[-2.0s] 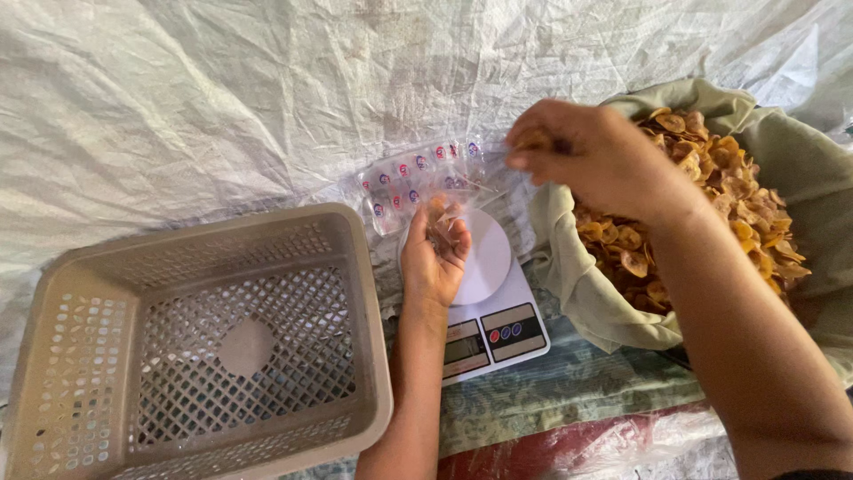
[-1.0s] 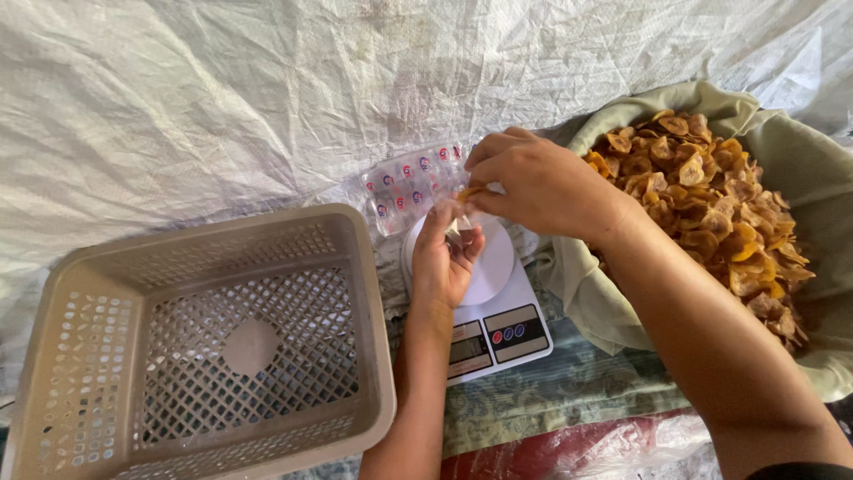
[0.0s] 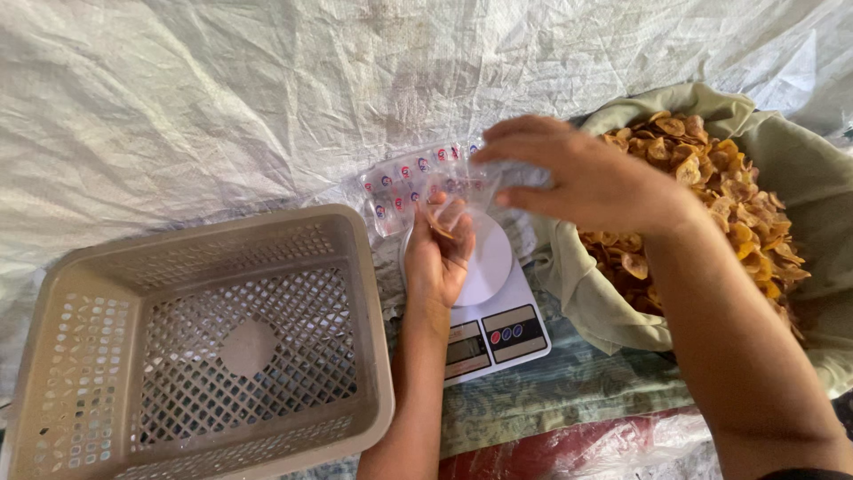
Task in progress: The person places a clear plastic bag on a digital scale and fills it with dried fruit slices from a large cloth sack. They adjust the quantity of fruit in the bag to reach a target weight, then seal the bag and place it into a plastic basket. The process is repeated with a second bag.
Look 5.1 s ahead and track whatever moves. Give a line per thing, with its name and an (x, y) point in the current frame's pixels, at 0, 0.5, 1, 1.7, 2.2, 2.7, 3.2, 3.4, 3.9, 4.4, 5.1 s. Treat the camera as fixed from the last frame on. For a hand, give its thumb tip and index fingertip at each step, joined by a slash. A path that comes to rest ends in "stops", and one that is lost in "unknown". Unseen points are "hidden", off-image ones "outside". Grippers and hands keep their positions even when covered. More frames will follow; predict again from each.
dried fruit slice: (441, 229) (449, 242) (448, 243) (450, 243) (452, 242) hidden hidden hidden hidden hidden hidden
dried fruit slice: hidden hidden hidden (554, 164) (483, 193) (460, 209) (459, 219) (455, 222) hidden hidden hidden
right hand: (498, 200)/(476, 163) (593, 172)/(601, 162) (586, 180)/(610, 175) (575, 163)/(573, 163) (495, 189)/(503, 184) (472, 211)/(483, 206) (468, 221)/(477, 214) (470, 212)/(483, 213) (605, 142)/(613, 138) (587, 170)/(585, 165) (481, 193)/(475, 180)

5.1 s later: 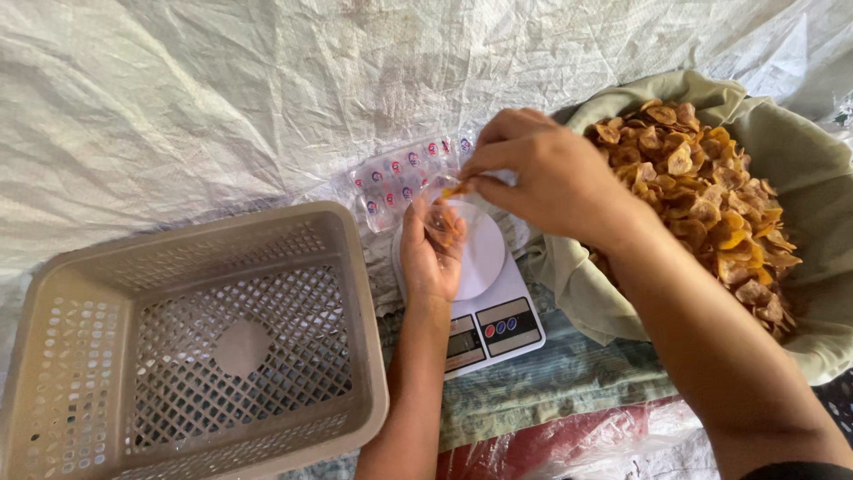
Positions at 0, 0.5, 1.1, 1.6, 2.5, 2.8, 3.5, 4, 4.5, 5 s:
small clear plastic bag: (443, 217) (439, 215) (442, 214) (445, 216) (423, 215) (445, 221) (440, 216) (447, 220) (450, 227) (436, 215)
dried fruit slice: hidden hidden hidden hidden hidden hidden (578, 141) (456, 203) hidden hidden
right hand: (473, 185)/(467, 172) (517, 152)/(513, 138) (587, 151)/(600, 155) (499, 175)/(495, 163) (475, 148)/(469, 136) (585, 143)/(590, 135) (589, 131)/(599, 124) (465, 197)/(473, 189) (451, 213)/(459, 206) (605, 141)/(613, 145)

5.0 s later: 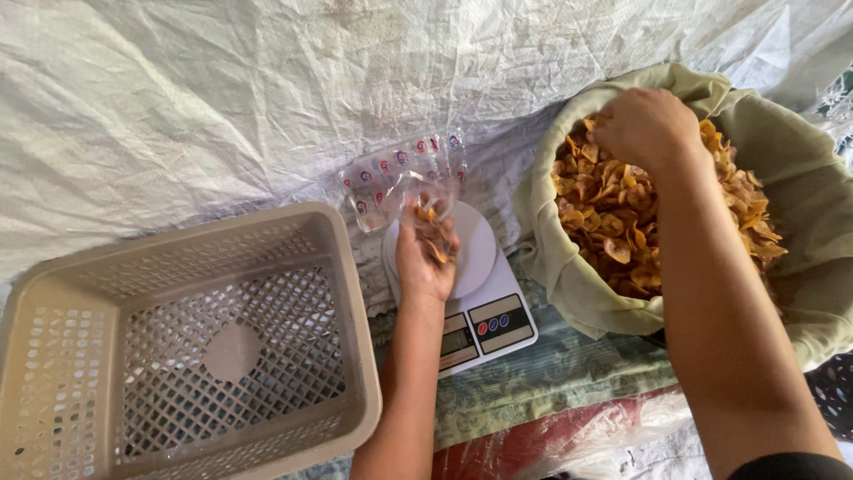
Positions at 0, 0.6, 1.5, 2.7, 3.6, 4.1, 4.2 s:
left hand: (406, 206)/(423, 199) (403, 205)/(427, 204) (383, 205)/(400, 199) (404, 206)/(407, 190) (385, 207)/(409, 198) (395, 206)/(414, 197) (395, 206)/(415, 196)
right hand: (592, 136)/(600, 140) (541, 142)/(538, 135) (526, 118)/(520, 108) (467, 176)/(482, 171) (582, 127)/(595, 122) (584, 133)/(597, 134) (587, 131)/(597, 130)

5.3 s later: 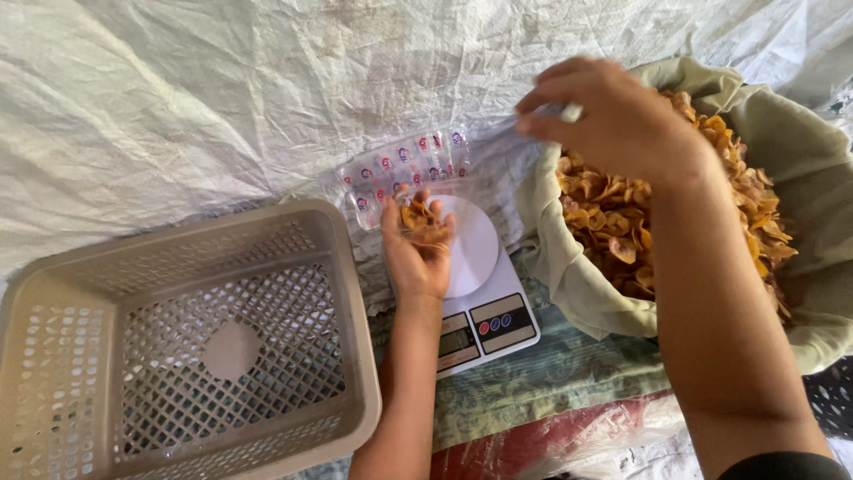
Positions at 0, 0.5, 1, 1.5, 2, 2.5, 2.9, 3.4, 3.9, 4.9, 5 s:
right hand: (524, 124)/(524, 113) (605, 139)/(611, 128) (600, 142)/(598, 128) (608, 149)/(610, 145) (592, 144)/(602, 128) (616, 130)/(625, 127) (613, 144)/(618, 135) (452, 195)/(450, 181) (490, 139)/(484, 123) (612, 136)/(615, 131) (615, 137)/(621, 128)

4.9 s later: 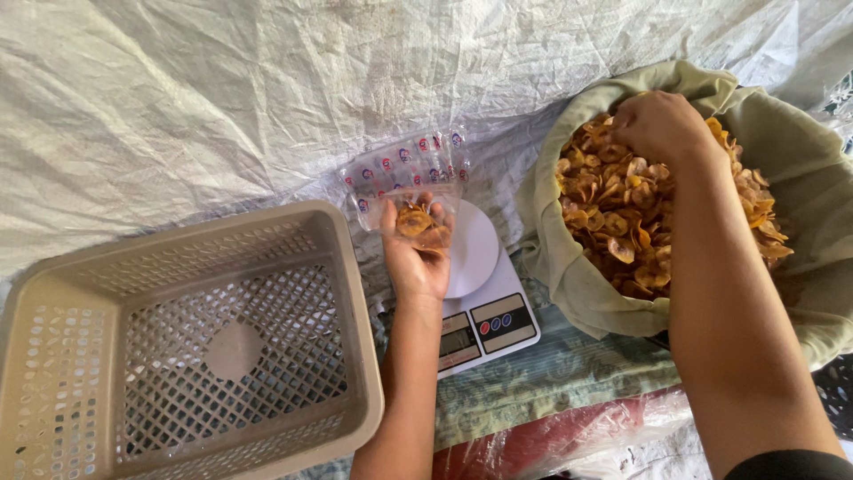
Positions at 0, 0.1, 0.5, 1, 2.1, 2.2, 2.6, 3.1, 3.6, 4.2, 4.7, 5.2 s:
small clear plastic bag: (424, 221) (425, 222) (423, 222) (422, 221) (428, 217) (430, 219) (419, 200) (449, 178) (477, 168) (446, 190) (446, 194) (439, 190)
left hand: (384, 205)/(411, 197) (385, 205)/(411, 196) (384, 204)/(408, 196) (384, 204)/(406, 195) (391, 196)/(410, 188) (392, 200)/(415, 190) (379, 205)/(388, 188) (406, 197)/(395, 173) (398, 206)/(398, 182) (453, 209)/(422, 193) (434, 215)/(410, 189) (438, 221)/(419, 195)
right hand: (614, 137)/(616, 132) (617, 138)/(622, 129) (609, 147)/(618, 135) (617, 147)/(616, 143) (442, 213)/(444, 203) (440, 211)/(444, 202) (438, 249)/(466, 159) (470, 166)/(466, 163) (495, 142)/(489, 133) (465, 211)/(463, 165) (464, 220)/(453, 182) (472, 197)/(463, 166)

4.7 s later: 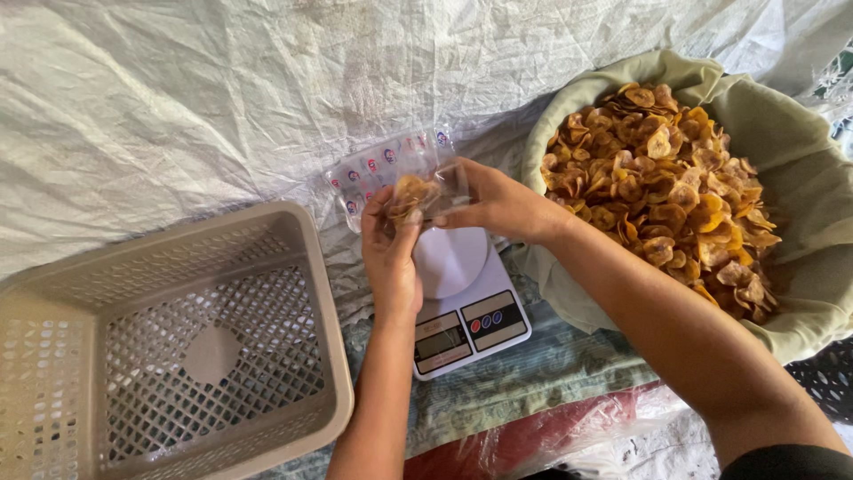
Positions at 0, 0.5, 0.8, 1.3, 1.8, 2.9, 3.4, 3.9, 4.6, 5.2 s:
small clear plastic bag: (424, 195) (417, 191) (415, 207) (411, 207) (422, 206) (408, 207) (415, 209) (420, 217) (426, 229) (432, 253)
left hand: (412, 216)/(390, 191) (415, 221)/(399, 196) (397, 217)/(402, 203) (404, 220)/(393, 200) (403, 220)/(403, 201) (410, 229)/(396, 198) (413, 225)/(402, 202) (394, 216)/(402, 204) (375, 230)/(386, 190) (386, 217)/(396, 199)
right hand: (443, 220)/(432, 182) (448, 196)/(440, 166) (447, 180)/(446, 171) (443, 193)/(447, 179) (444, 201)/(439, 180) (440, 207)/(434, 193) (445, 207)/(442, 195) (440, 215)/(440, 200) (442, 243)/(435, 191) (451, 256)/(443, 232)

